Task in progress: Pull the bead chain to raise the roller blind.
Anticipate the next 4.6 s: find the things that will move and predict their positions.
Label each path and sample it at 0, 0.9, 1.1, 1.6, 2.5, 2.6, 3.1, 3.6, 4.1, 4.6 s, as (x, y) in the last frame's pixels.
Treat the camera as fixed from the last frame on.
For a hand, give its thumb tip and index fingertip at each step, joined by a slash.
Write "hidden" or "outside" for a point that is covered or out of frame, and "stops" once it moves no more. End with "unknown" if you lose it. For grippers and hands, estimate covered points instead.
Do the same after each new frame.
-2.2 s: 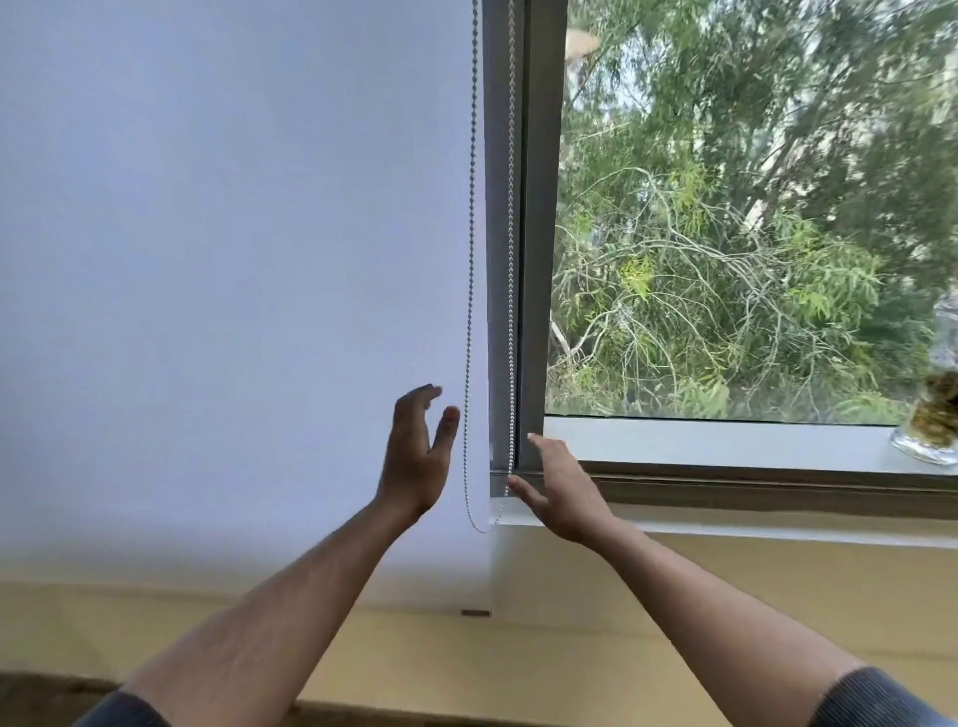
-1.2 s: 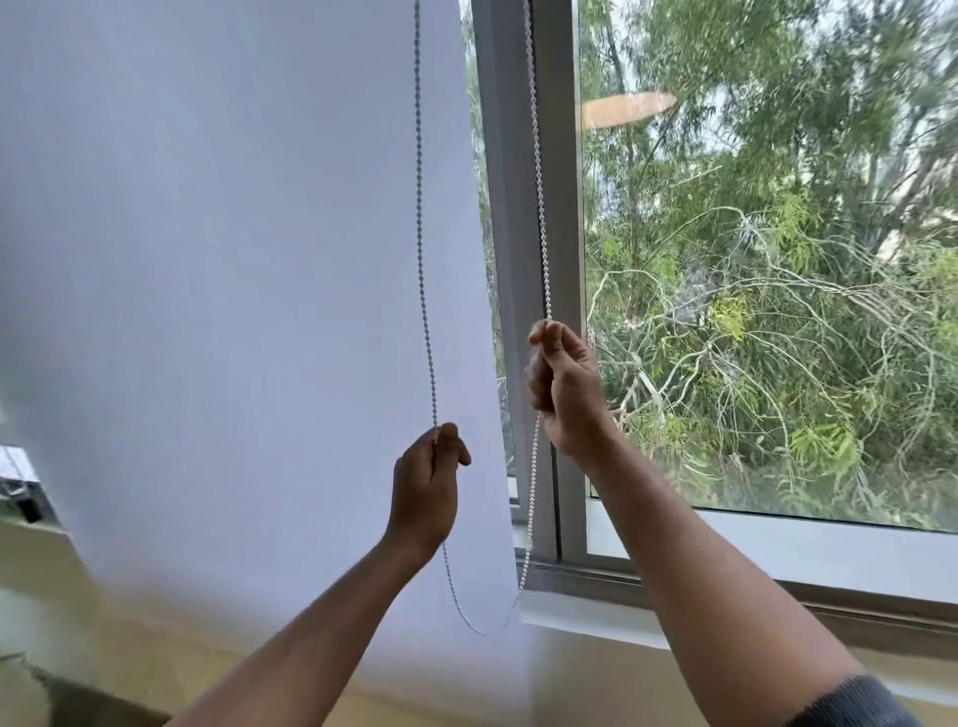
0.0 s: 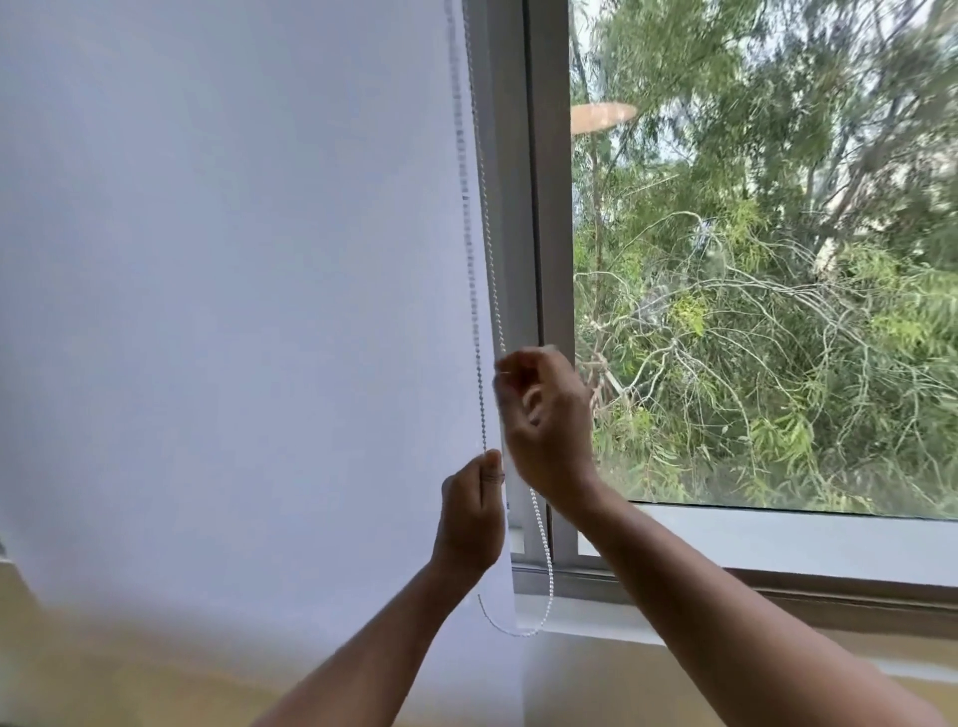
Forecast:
white bead chain: (476, 322) (521, 333) (471, 387) (481, 348) (497, 352) (492, 349) (470, 303) (461, 318) (524, 331) (489, 278)
white roller blind: (247, 337) (246, 369) (245, 378) (224, 370) (147, 352) (149, 338) (130, 323) (149, 323) (145, 310) (108, 289)
left hand: (488, 454)/(497, 490) (448, 319)/(478, 329) (456, 273)/(473, 314) (480, 390)/(479, 444) (502, 546)/(517, 586) (468, 510)/(497, 525) (460, 338)/(468, 428) (469, 424)/(489, 491) (472, 460)/(509, 502) (484, 299)/(484, 370)
right hand: (504, 374)/(504, 361) (496, 389)/(475, 398) (489, 437)/(467, 447) (495, 526)/(473, 544) (500, 420)/(508, 504) (500, 425)/(507, 503) (481, 498)/(487, 564) (507, 350)/(462, 369) (525, 392)/(509, 427) (503, 480)/(493, 509)

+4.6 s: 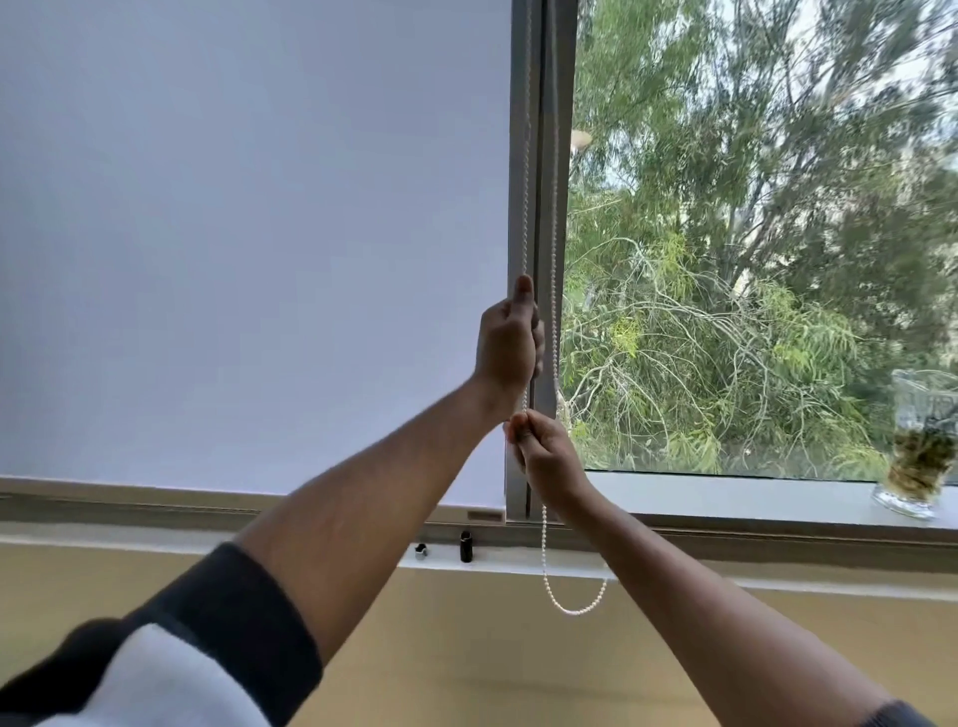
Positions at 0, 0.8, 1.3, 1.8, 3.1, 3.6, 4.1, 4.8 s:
white bead chain: (525, 267) (546, 263) (528, 305) (519, 277) (508, 290) (525, 260) (526, 265) (517, 252)
white roller blind: (254, 252) (264, 237) (263, 215) (269, 200) (245, 151) (260, 124) (263, 106) (256, 78)
left hand: (525, 281)/(527, 329) (537, 401)/(540, 444) (512, 269)/(549, 298) (519, 303)/(520, 344) (513, 194)/(525, 201) (525, 308)/(527, 338) (507, 353)/(518, 382) (512, 266)/(522, 285)
right hand: (516, 426)/(514, 441) (543, 283)/(525, 286) (528, 348)/(516, 361) (517, 395)/(510, 407) (509, 337)/(496, 343) (546, 324)/(523, 290) (526, 286)/(516, 291) (516, 352)/(498, 361)

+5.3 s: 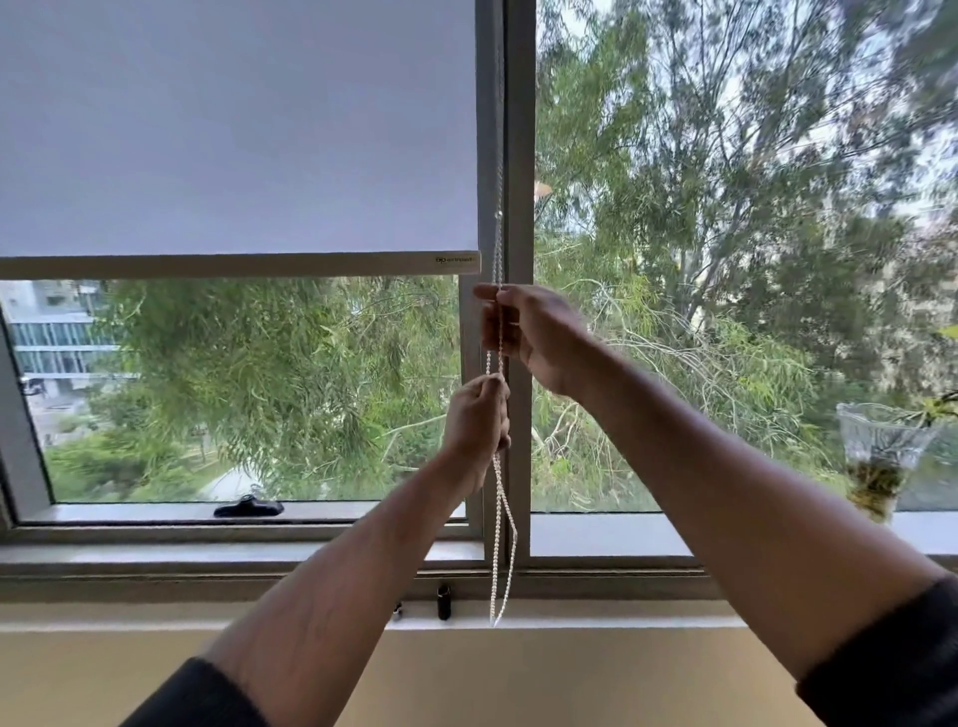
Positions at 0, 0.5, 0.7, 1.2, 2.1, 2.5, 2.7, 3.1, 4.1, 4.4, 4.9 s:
white bead chain: (498, 337) (500, 338) (501, 365) (490, 325) (484, 338) (475, 293) (487, 286) (499, 258) (494, 198) (528, 20) outside
white roller blind: (239, 138) (218, 97) (216, 94) (217, 51) (228, 21) outside outside outside outside outside outside
left hand: (501, 389)/(507, 406) (473, 380)/(492, 392) (490, 316)/(517, 323) (486, 368)/(496, 393) (460, 366)/(487, 365) (473, 322)/(481, 335) (485, 318)/(490, 339) (495, 308)/(496, 332) (502, 105)/(526, 90) (512, 107)/(543, 96) (516, 142)/(535, 149)
right hand: (503, 298)/(476, 294) (498, 383)/(483, 396) (499, 415)/(488, 428) (502, 436)/(495, 461) (483, 385)/(461, 391) (477, 414)/(474, 431) (483, 395)/(479, 389) (503, 161)/(477, 159) (500, 230)/(490, 243) (534, 49)/(494, 53) outside

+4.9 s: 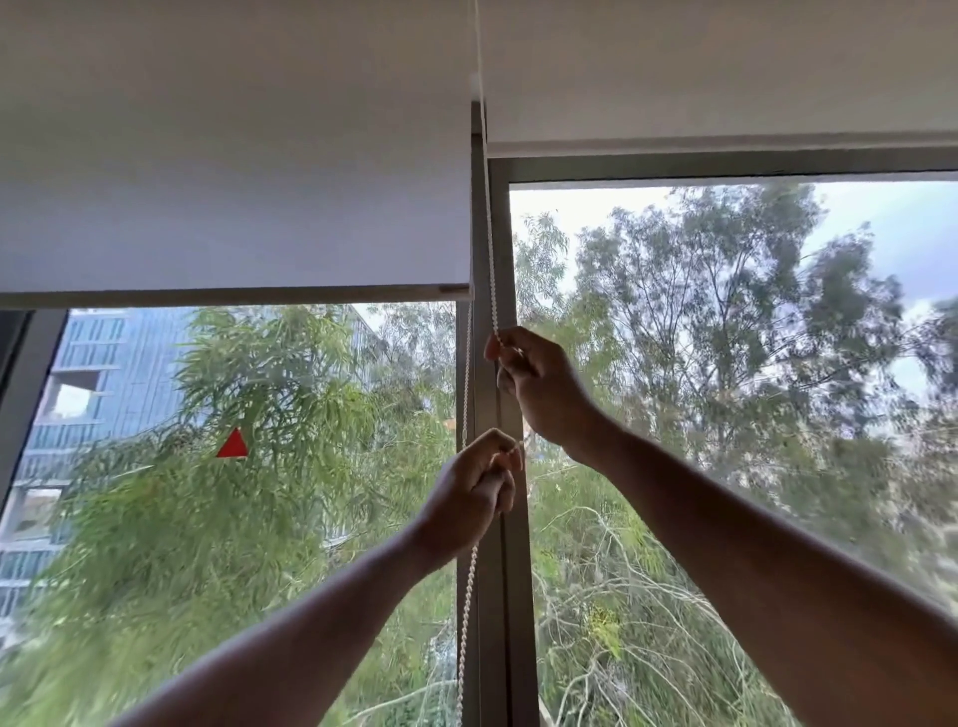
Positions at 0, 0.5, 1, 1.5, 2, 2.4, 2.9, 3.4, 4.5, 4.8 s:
white bead chain: (495, 330) (479, 402) (499, 339) (467, 304) (455, 297) (504, 359) (500, 289) (462, 335) (434, 630) (423, 676)
white roller blind: (235, 153) (229, 140) (202, 94) (189, 104) (182, 81) (184, 71) (192, 67) (196, 38) hidden hidden
left hand: (505, 463)/(521, 472) (472, 341)/(495, 320) (481, 399)/(510, 404) (455, 407)/(485, 400) (449, 315)/(466, 300) (485, 331)/(515, 328) (487, 398)/(517, 399) (439, 340)/(468, 343) (430, 572)/(442, 568) (427, 717)/(439, 714)
right hand: (505, 356)/(481, 361) (489, 434)/(471, 441) (533, 379)/(500, 346) (483, 342)/(454, 340) (454, 438)/(441, 454) (494, 435)/(471, 428) (518, 337)/(485, 312) (472, 393)/(453, 411) (435, 675)/(419, 686) outside

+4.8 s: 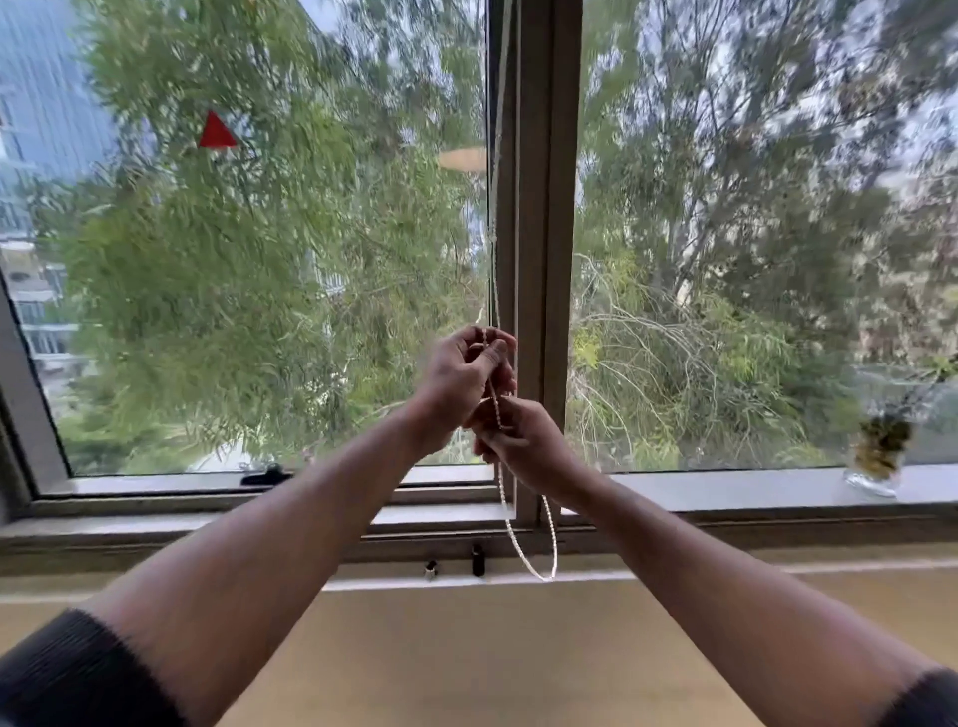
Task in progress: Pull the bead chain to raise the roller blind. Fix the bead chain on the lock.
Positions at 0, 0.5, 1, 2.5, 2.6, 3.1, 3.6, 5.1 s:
white bead chain: (493, 322) (510, 362) (528, 386) (445, 407) (450, 406) (478, 399) (528, 403) (500, 412)
black chain lock body: (477, 561) (477, 561) (477, 561) (477, 561) (478, 557) (495, 566) (515, 566) (498, 565)
left hand: (501, 349)/(510, 348) (493, 455)/(501, 454) (510, 511)/(517, 510) (450, 546)/(459, 546) (453, 544)/(461, 543) (481, 537)/(475, 529) (484, 547)/(508, 530) (491, 551)/(514, 556)
right hand: (477, 428)/(470, 430) (487, 528)/(481, 531) (501, 548)/(494, 542) (469, 562)/(483, 561) (468, 556)/(486, 562) (484, 571)/(495, 569) (500, 567)/(512, 569) (484, 566)/(497, 561)

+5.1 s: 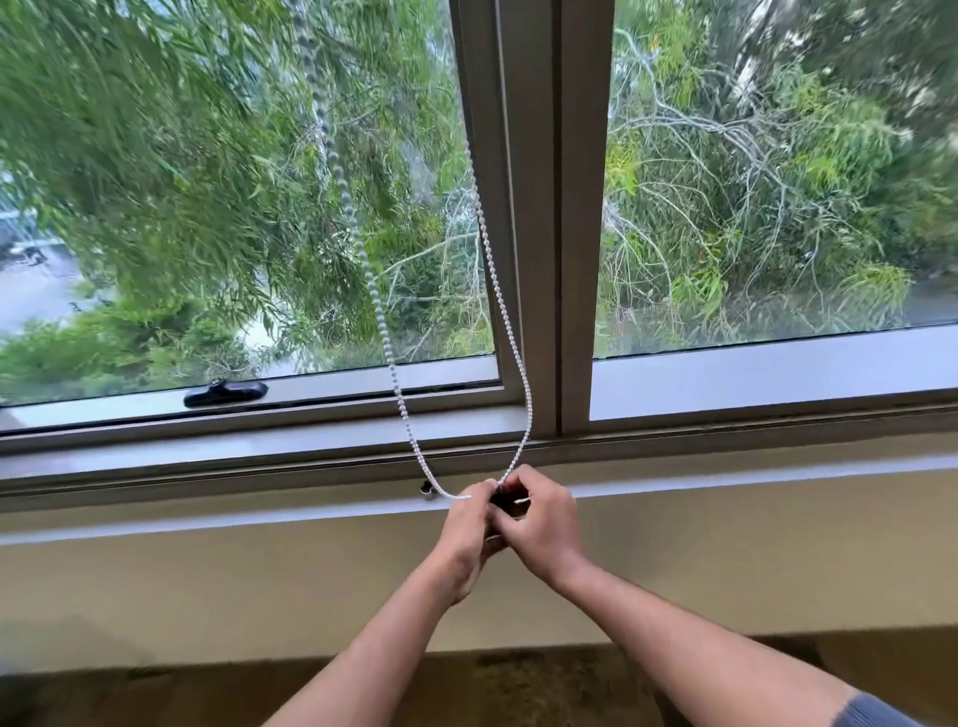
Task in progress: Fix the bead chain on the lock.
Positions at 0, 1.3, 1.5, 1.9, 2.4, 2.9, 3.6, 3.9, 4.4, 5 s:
white bead chain: (497, 292) (513, 258) (495, 259) (481, 259) (381, 280) (398, 288) (377, 290) (409, 282) (493, 258) (489, 255)
black chain lock body: (504, 502) (478, 469) (479, 465) (459, 456) (400, 478) (371, 491) (385, 487) (398, 482) (437, 491) (444, 487)
small silver and black lock cap: (427, 489) (427, 489) (427, 489) (427, 489) (427, 489) (431, 490) (438, 491) (434, 467) (433, 476) (452, 454)
left hand: (493, 488)/(524, 493) (471, 452)/(505, 447) (473, 446)/(504, 438) (453, 432)/(474, 427) (389, 458)/(397, 469) (362, 470)/(369, 480) (371, 467)/(380, 482) (385, 461)/(395, 476) (433, 460)/(438, 472) (440, 462)/(444, 477)
right hand: (485, 507)/(503, 499) (496, 454)/(495, 459) (488, 451)/(483, 457) (472, 448)/(478, 455) (460, 481)/(459, 486) (429, 503)/(403, 492) (441, 494)/(429, 490) (436, 480)/(432, 456) (439, 489)/(438, 461) (462, 462)/(457, 434)

